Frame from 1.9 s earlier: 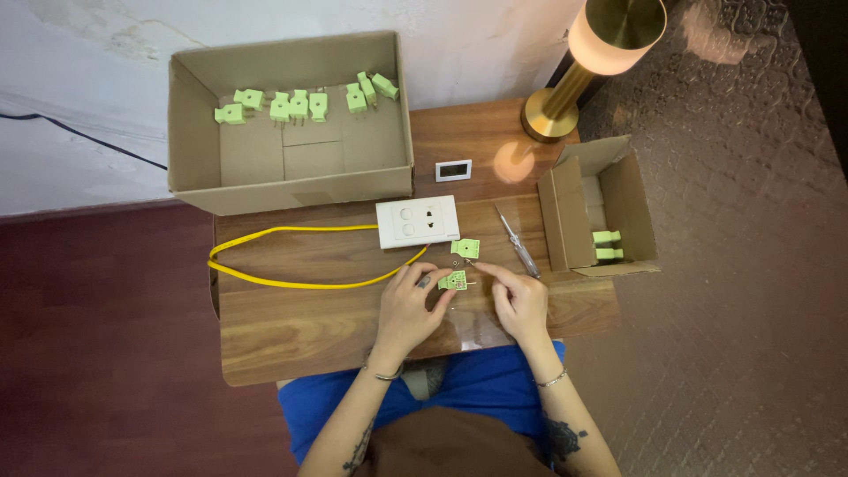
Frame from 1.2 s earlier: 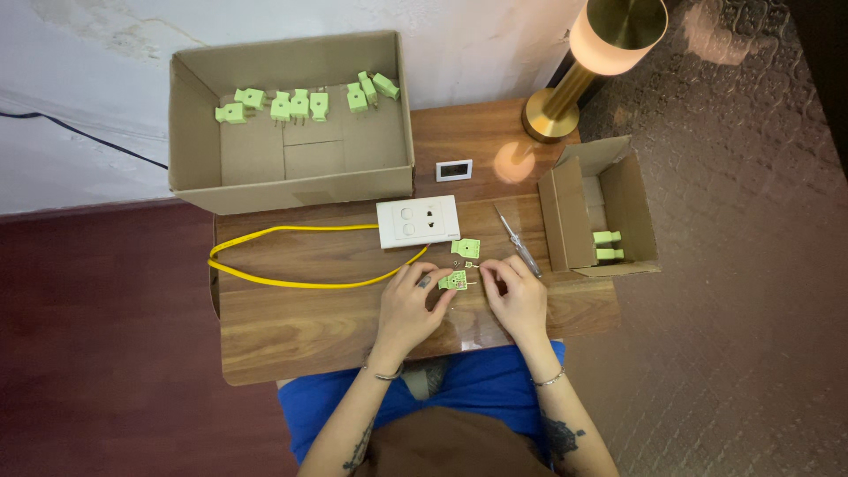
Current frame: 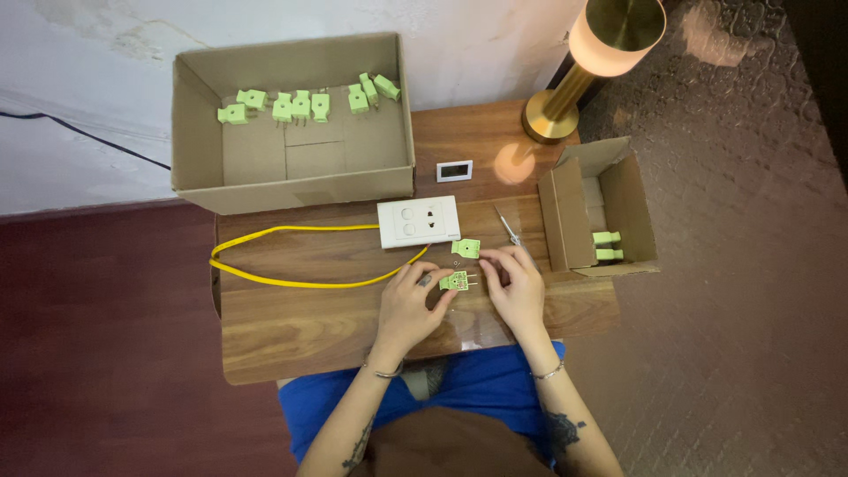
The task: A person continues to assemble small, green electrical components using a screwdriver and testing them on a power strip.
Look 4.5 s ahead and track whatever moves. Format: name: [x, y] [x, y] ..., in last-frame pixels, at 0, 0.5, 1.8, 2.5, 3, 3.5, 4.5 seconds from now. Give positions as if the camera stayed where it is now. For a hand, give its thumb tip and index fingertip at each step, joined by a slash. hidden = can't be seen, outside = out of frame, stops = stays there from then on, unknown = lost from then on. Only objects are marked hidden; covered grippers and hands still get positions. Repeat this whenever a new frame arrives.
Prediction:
green plug cover: [466, 248] [471, 249] [469, 269] [457, 280] [455, 280] [453, 280] hidden
right hand: [480, 261]/[477, 252] [474, 258]/[469, 249] [468, 283]/[468, 258] [457, 291]/[456, 270] [456, 291]/[455, 271] [457, 292]/[455, 275] [460, 290]/[461, 286]

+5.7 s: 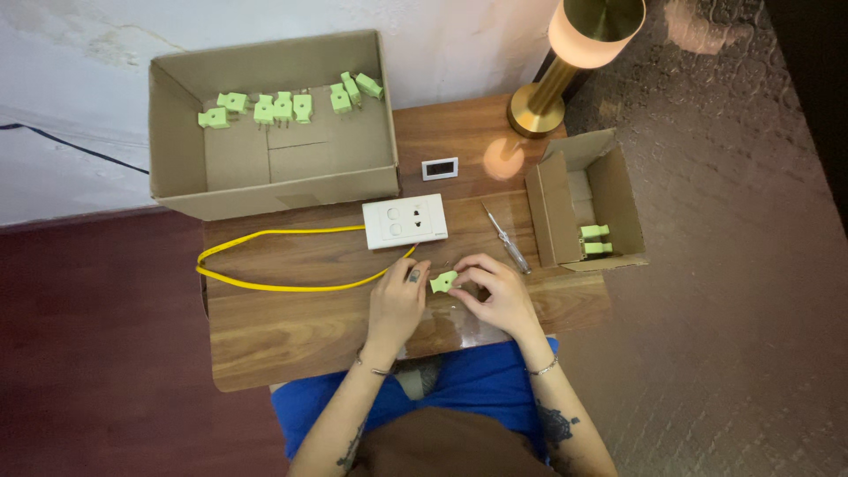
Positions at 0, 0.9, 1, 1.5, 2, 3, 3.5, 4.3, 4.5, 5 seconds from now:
green plug body: [444, 282] [453, 280] [453, 279] [453, 279] [448, 279] [434, 270] stops
left hand: [420, 272]/[424, 264] [440, 286]/[441, 282] [440, 286]/[440, 281] [440, 288]/[440, 277] [437, 291]/[436, 286] [427, 281]/[427, 268] [424, 276]/[423, 265] [429, 279]/[425, 267] stops
right hand: [448, 288]/[451, 284] [449, 290]/[451, 280] [449, 291]/[451, 281] [449, 290]/[453, 280] [449, 290]/[453, 280] [457, 267]/[455, 262] [447, 264]/[442, 259] [441, 271]/[443, 271] stops

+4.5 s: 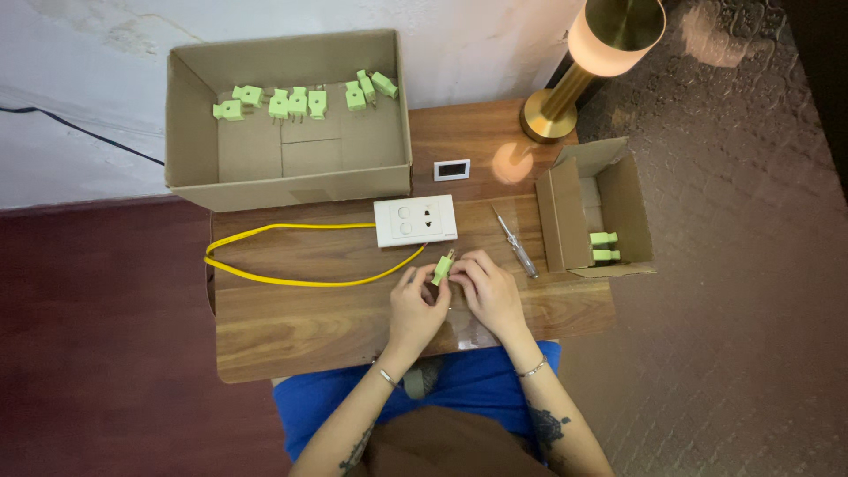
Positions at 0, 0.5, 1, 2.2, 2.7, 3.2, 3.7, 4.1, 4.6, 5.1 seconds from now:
clear-handled screwdriver: [514, 242] [514, 242] [514, 242] [514, 242] [511, 239] [504, 257] [486, 296] [477, 295] stops
right hand: [447, 274]/[450, 273] [445, 275]/[449, 275] [446, 277]/[448, 273] [452, 277]/[446, 276] [499, 259]/[498, 244] [505, 271]/[511, 264] [492, 310]/[487, 301] [483, 308]/[479, 301] [479, 313]/[479, 305] [472, 308]/[491, 313]

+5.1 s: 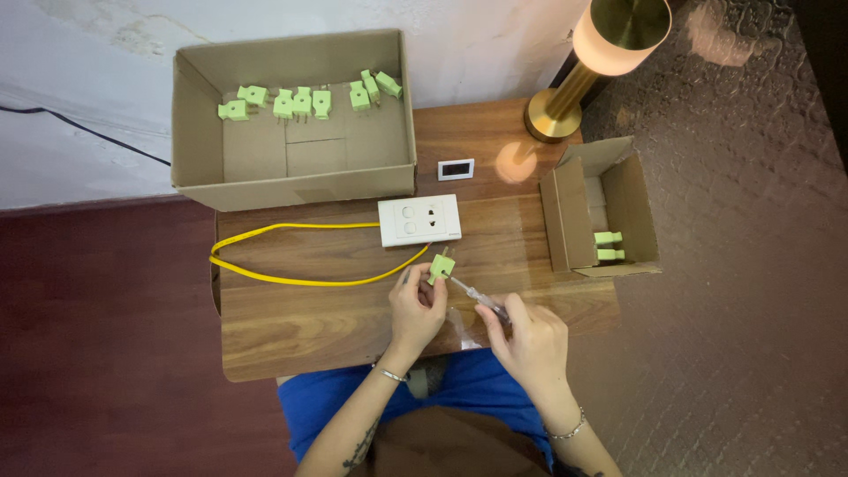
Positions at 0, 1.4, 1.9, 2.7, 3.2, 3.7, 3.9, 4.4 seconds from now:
right hand: [477, 307]/[496, 313] [485, 303]/[489, 288] [489, 305]/[487, 286] [487, 301]/[486, 288] [487, 300]/[486, 287] [488, 303]/[487, 288] [485, 302]/[487, 290] [482, 303]/[483, 296]

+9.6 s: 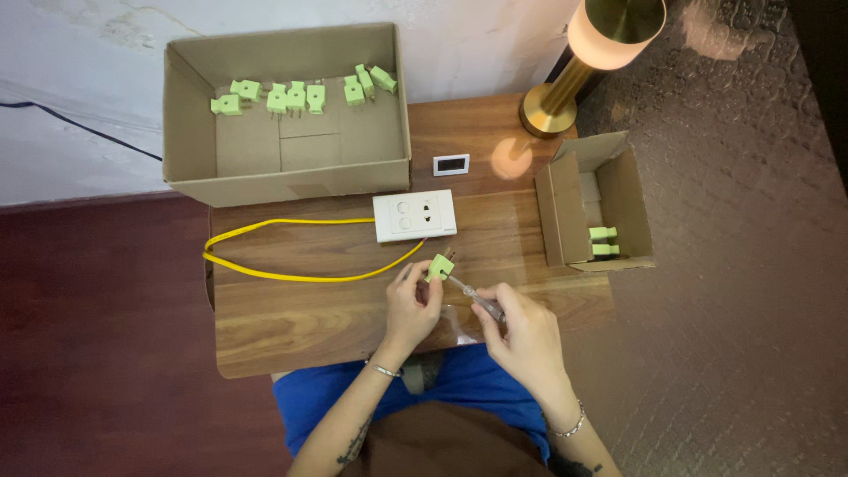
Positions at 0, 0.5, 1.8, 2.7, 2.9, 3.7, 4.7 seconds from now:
green plug body: [440, 268] [440, 268] [438, 268] [435, 263] [436, 264] [506, 243] hidden
clear-handled screwdriver: [474, 295] [474, 294] [477, 289] [504, 274] [508, 251] [492, 227] [492, 227]
left hand: [431, 277]/[433, 267] [432, 278]/[434, 266] [430, 277]/[431, 266] [428, 274]/[428, 263] [429, 275]/[427, 265] [504, 251]/[500, 235] [591, 220]/[590, 213]
right hand: [473, 308]/[477, 300] [472, 303]/[477, 295] [473, 289]/[482, 296] [505, 279]/[507, 276] [505, 260]/[515, 260] [497, 252]/[507, 233] [497, 251]/[520, 232]

